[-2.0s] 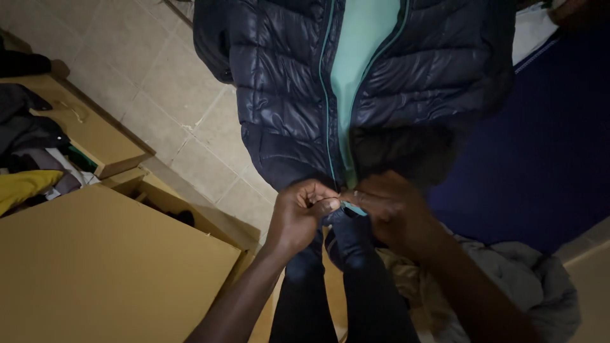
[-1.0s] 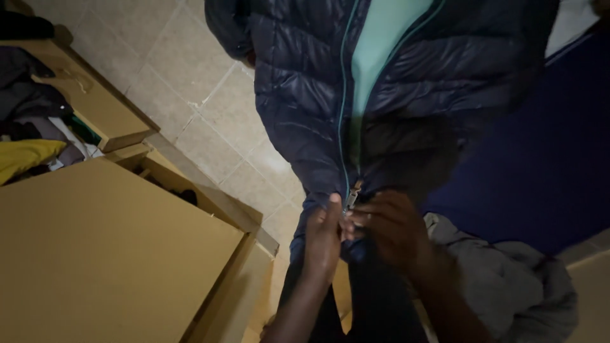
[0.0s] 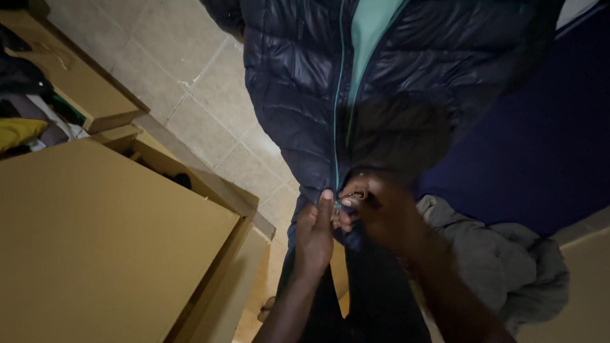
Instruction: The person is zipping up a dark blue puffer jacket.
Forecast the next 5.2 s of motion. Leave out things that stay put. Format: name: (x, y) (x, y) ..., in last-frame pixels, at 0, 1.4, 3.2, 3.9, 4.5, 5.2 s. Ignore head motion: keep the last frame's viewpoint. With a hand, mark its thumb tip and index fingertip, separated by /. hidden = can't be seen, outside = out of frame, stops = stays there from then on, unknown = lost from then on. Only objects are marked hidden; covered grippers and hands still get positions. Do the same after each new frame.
dark blue puffer jacket with mint lining: (374, 69) (375, 63) (381, 18) (376, 7) (381, 8) (394, 13)
left hand: (326, 191)/(342, 211) (337, 198)/(324, 223) (264, 136)/(267, 157) (266, 136)/(281, 154) (277, 134)/(302, 137) (287, 141)/(303, 147)
right hand: (346, 198)/(345, 199) (342, 163)/(342, 134) outside (293, 137)/(299, 89) (293, 165)/(297, 129) (307, 159)/(323, 142)

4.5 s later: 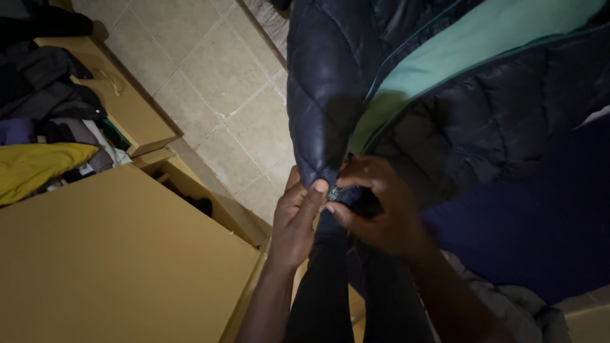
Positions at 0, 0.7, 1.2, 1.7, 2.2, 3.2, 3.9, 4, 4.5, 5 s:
left hand: (320, 182)/(341, 185) (326, 187)/(339, 193) (333, 201)/(330, 179) (335, 193)/(335, 179) (337, 182)/(345, 172) (339, 179)/(346, 183) (331, 179)/(341, 188) (332, 178)/(344, 187) (330, 178)/(337, 187) (318, 180)/(323, 188)
right hand: (331, 213)/(340, 180) (343, 206)/(360, 192) (352, 195)/(363, 181) (357, 190)/(369, 175) (364, 184)/(374, 169) (356, 185)/(366, 178) (346, 189)/(346, 182) (346, 190)/(348, 179) (346, 176)/(360, 169) (350, 191)/(353, 179)

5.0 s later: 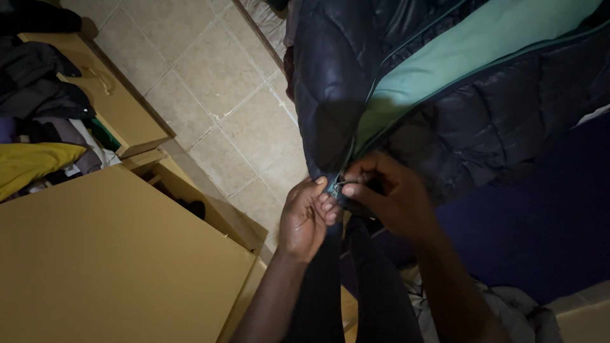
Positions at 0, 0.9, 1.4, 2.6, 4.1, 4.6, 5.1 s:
dark blue puffer jacket with mint lining: (435, 84) (434, 83) (435, 86) (441, 71) (435, 70) stops
left hand: (316, 179)/(321, 187) (314, 174)/(322, 161) (319, 176)/(325, 162) (317, 160)/(325, 160) (315, 159)/(328, 158) (318, 166)/(319, 185) (322, 167)/(324, 150)
right hand: (348, 190)/(351, 178) (348, 146)/(366, 110) (336, 161)/(359, 109) (348, 157)/(356, 143) (339, 174)/(349, 144) (330, 184)/(341, 168) (330, 169)/(337, 163)

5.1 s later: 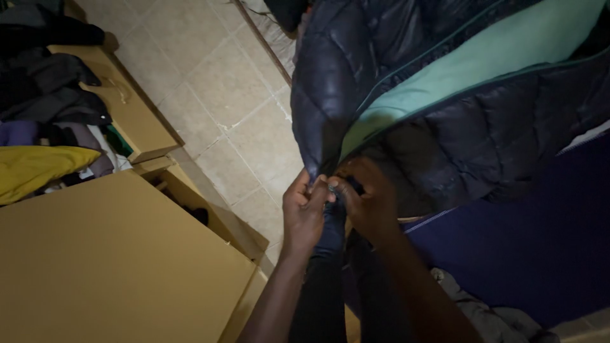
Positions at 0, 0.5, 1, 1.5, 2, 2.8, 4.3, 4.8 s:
dark blue puffer jacket with mint lining: (435, 93) (429, 97) (430, 101) (429, 107) (436, 105) (435, 99) (433, 92) (444, 91)
left hand: (325, 179)/(327, 163) (324, 178)/(325, 157) (326, 181)/(317, 154) (326, 179)/(312, 151) (325, 177)/(324, 174) (334, 166)/(347, 182) (317, 175)/(326, 172) (323, 184)/(329, 177)
right hand: (333, 181)/(339, 176) (332, 178)/(339, 174) (337, 172)/(341, 175) (336, 170)/(340, 169) (341, 171)/(344, 175) (343, 168)/(348, 166) (376, 174)/(378, 159) (355, 150)/(360, 146)

